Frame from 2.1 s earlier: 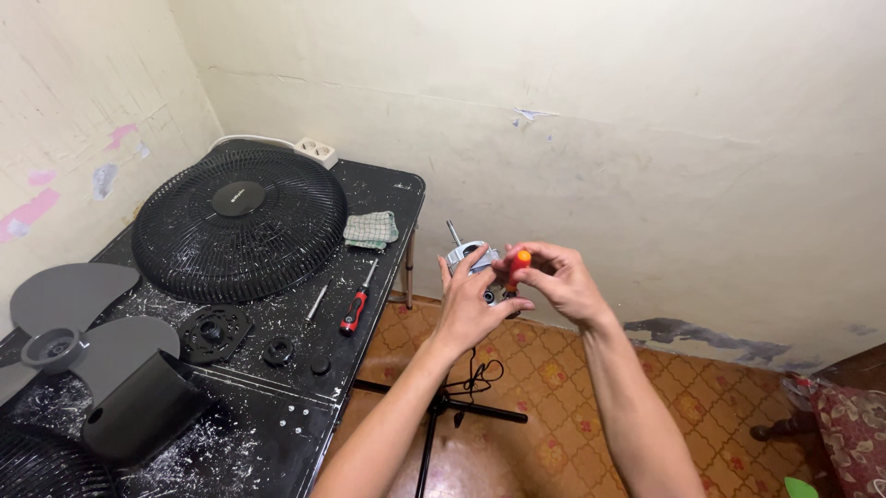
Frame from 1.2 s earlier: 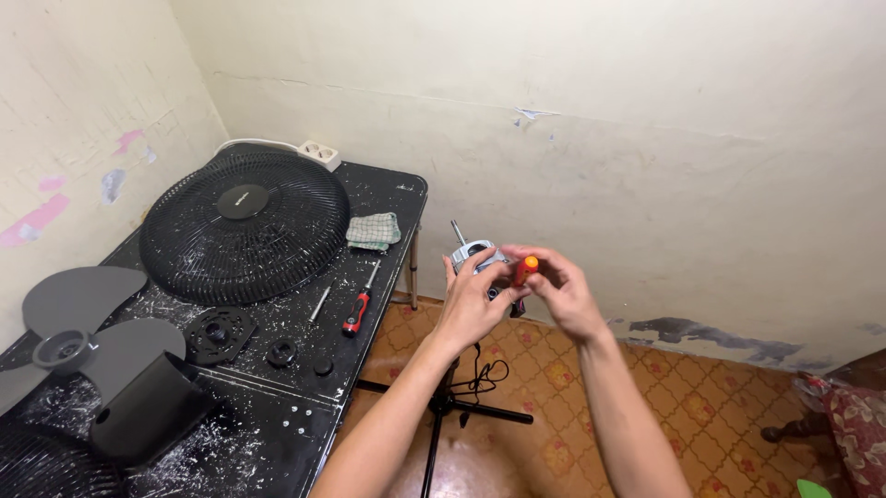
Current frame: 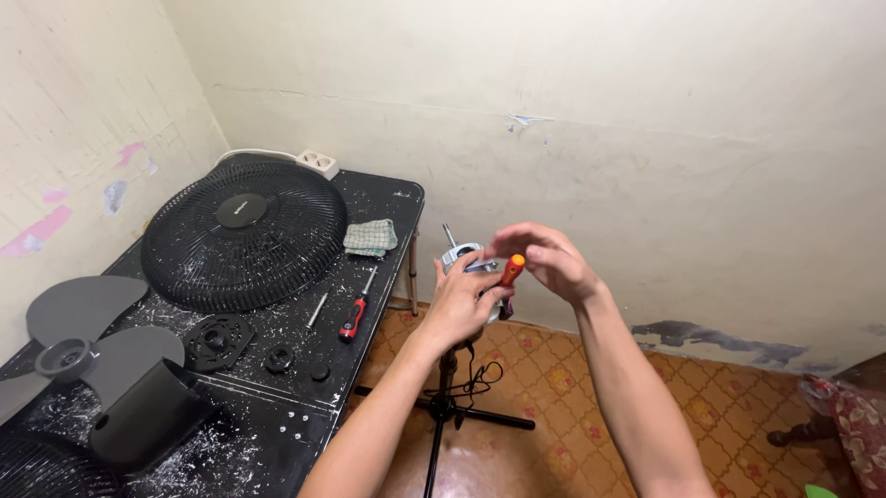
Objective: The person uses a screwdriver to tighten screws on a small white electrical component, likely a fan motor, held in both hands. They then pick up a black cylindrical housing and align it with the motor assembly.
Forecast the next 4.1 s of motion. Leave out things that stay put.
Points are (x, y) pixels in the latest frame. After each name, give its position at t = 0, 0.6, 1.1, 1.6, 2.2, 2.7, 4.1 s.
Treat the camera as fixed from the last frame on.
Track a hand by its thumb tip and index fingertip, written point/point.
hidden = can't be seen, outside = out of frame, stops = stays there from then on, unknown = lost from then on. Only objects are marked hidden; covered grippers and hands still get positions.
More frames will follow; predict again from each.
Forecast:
small red and yellow screwdriver: (511, 273) hidden hidden hidden (526, 278) (509, 293) (343, 308)
left hand: (504, 292)/(511, 289) (505, 293)/(495, 253) (511, 308)/(499, 258) (512, 312)/(453, 246) (512, 312)/(459, 242) (505, 323)/(481, 296) (342, 310)/(332, 312)
right hand: (530, 250)/(502, 239) (510, 221)/(500, 253) (505, 282)/(513, 267) (522, 287)/(523, 280) (540, 282)/(532, 278) (526, 274)/(520, 270) (494, 313)/(507, 281)

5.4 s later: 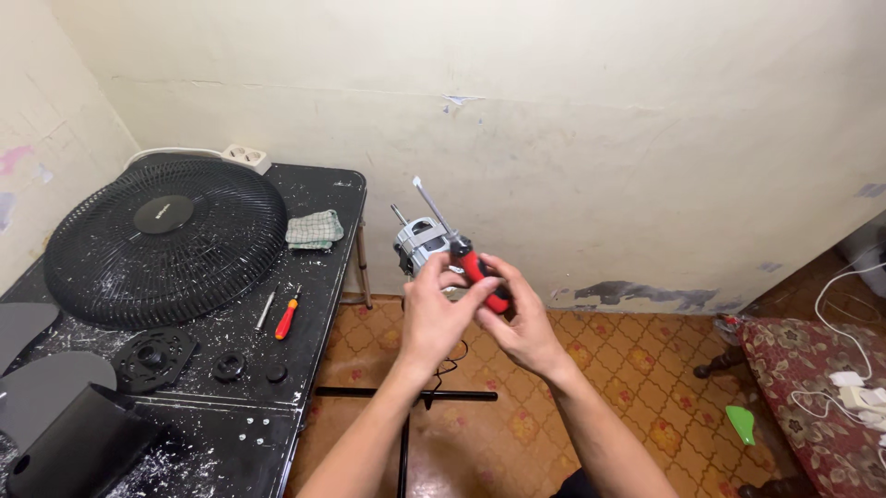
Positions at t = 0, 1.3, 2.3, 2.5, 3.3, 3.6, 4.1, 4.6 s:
large red and black screwdriver: (468, 259) (506, 216) (490, 202) (489, 201) (479, 193) (480, 210) (481, 215) (469, 221)
left hand: (492, 282)/(468, 262) (463, 297)/(448, 273) (461, 298)/(449, 279) (461, 297)/(449, 280) (460, 298)/(450, 277) (461, 296)/(444, 272) (465, 258)/(465, 249) (457, 260)/(464, 259)
right hand: (476, 309)/(488, 257) (533, 177)/(516, 184) (510, 163)/(499, 164) (507, 163)/(496, 164) (494, 159)/(484, 149) (495, 192)/(480, 192) (484, 202)/(474, 203) (475, 187)/(457, 195)

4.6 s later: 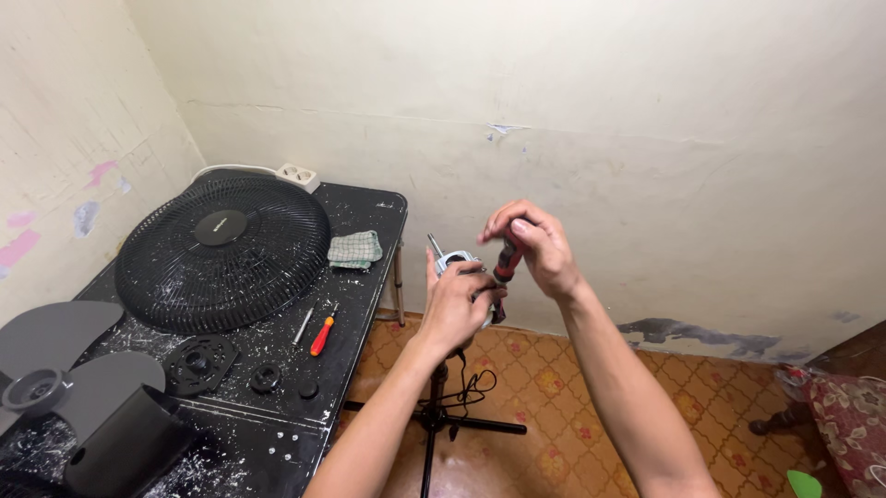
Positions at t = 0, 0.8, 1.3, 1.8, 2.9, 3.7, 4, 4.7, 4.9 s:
large red and black screwdriver: (508, 257) (515, 256) (506, 273) (509, 259) (515, 255) (526, 252) (537, 247) (512, 308) (491, 345)
left hand: (494, 293)/(501, 292) (497, 299)/(505, 297) (504, 324)/(494, 277) (505, 320)/(489, 285) (508, 314)/(490, 278) (499, 311)/(478, 271) (501, 317)/(471, 270) (486, 331)/(508, 305) (492, 363)/(512, 333)
right hand: (517, 223)/(498, 230) (535, 204)/(523, 224) (513, 237)/(502, 248) (506, 207)/(497, 214) (529, 213)/(534, 246) (568, 208)/(546, 215) (540, 229)/(538, 219) (526, 309)/(515, 312) (505, 354)/(499, 348)

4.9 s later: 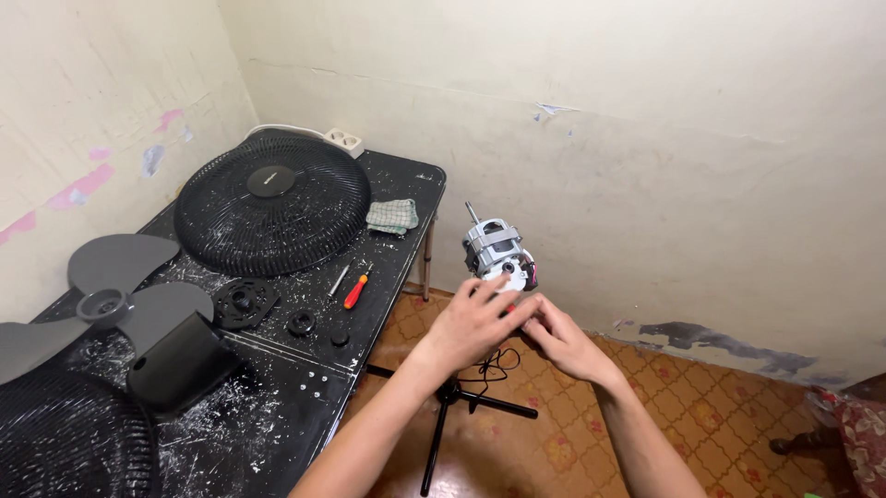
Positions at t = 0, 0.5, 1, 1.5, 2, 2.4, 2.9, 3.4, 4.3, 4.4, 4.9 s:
large red and black screwdriver: (514, 308) (452, 298) (460, 266) (463, 258) (453, 273) (446, 281) (451, 285) (454, 288) (483, 234) (508, 211) (587, 285)
fan motor on black stand: (497, 252) (497, 252) (491, 244) (518, 243) (508, 261) (498, 260) (491, 265) (488, 256) (494, 273) (498, 269) (504, 263)
left hand: (513, 324)/(535, 295) (480, 307)/(454, 291) (509, 297)/(478, 265) (511, 298)/(491, 252) (498, 306)/(477, 258) (473, 307)/(467, 276) (483, 314)/(471, 288) (487, 314)/(474, 290) (500, 294)/(458, 243) (497, 291)/(469, 249) (513, 306)/(485, 261)
right hand: (525, 321)/(520, 315) (531, 310)/(540, 256) (476, 307)/(472, 281) (486, 290)/(506, 271) (484, 318)/(518, 298) (501, 322)/(506, 297) (500, 331)/(502, 312) (503, 337)/(497, 312) (482, 243)/(476, 231) (507, 209)/(501, 209) (593, 292)/(581, 274)

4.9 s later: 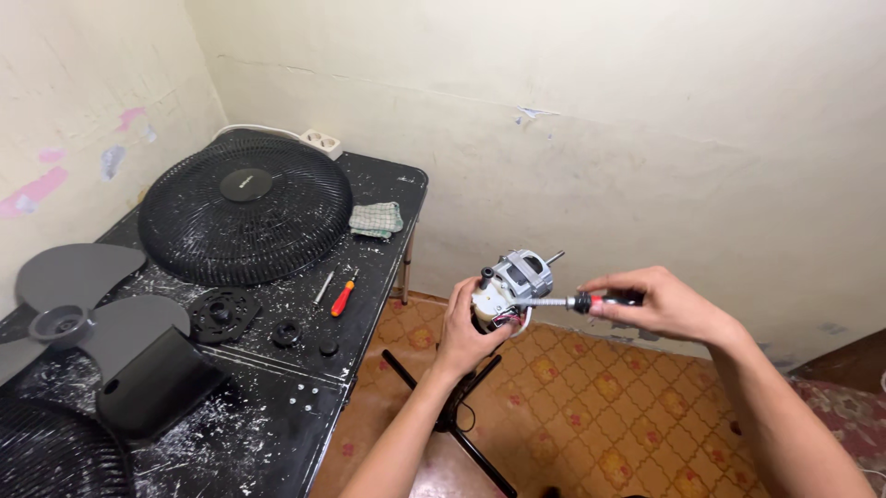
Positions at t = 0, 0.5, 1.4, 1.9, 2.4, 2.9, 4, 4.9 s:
large red and black screwdriver: (588, 302) (581, 299) (569, 339) (567, 313) (576, 292) (581, 291) (544, 240) (524, 249)
left hand: (512, 322)/(482, 277) (514, 322)/(481, 277) (516, 322)/(483, 272) (525, 322)/(492, 271) (525, 317)/(493, 270) (525, 320)/(493, 271) (502, 303)/(504, 291) (510, 304)/(511, 295)
right hand: (595, 309)/(581, 291) (587, 311)/(575, 292) (568, 342)/(553, 312) (579, 326)/(571, 310) (562, 308)/(559, 294) (562, 307)/(560, 293) (521, 290)/(538, 282) (536, 221)/(522, 249)

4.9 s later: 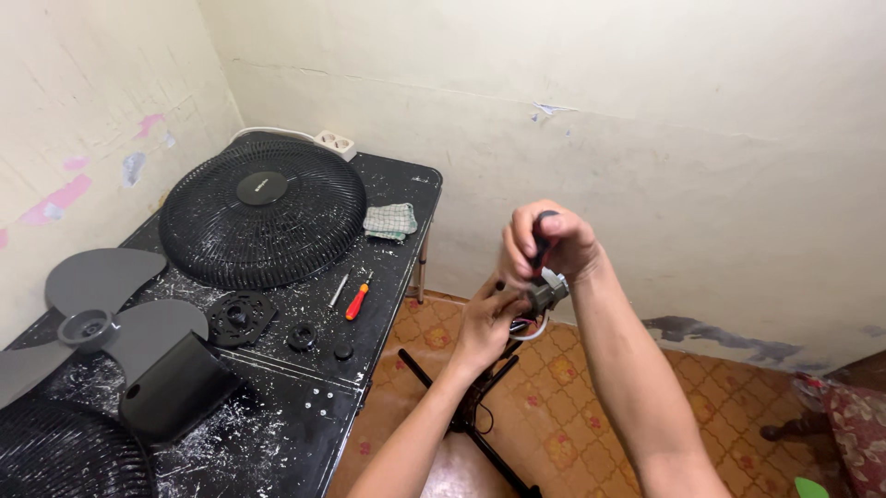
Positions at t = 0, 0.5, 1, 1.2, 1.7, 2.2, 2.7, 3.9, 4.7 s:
large red and black screwdriver: (540, 252) (536, 253) (550, 269) (559, 257) (541, 243) (550, 275) (549, 271) (545, 253) (560, 253)
fan motor on black stand: (536, 293) (524, 297) (531, 291) (527, 293) (514, 290) (531, 297) (521, 292) (530, 302) (528, 294)
left hand: (526, 305)/(526, 296) (523, 328)/(510, 310) (521, 335)/(516, 307) (525, 333)/(512, 313) (522, 331)/(511, 291) (530, 339)/(518, 315) (524, 336)/(518, 297) (517, 349)/(520, 316) (519, 344)/(525, 316)
right hand: (553, 223)/(538, 252) (531, 215)/(525, 246) (572, 239)/(557, 249) (572, 234)/(563, 262) (558, 223)/(544, 208) (568, 247)/(563, 257) (576, 222)/(562, 246) (552, 232)/(546, 261) (577, 215)/(558, 233)

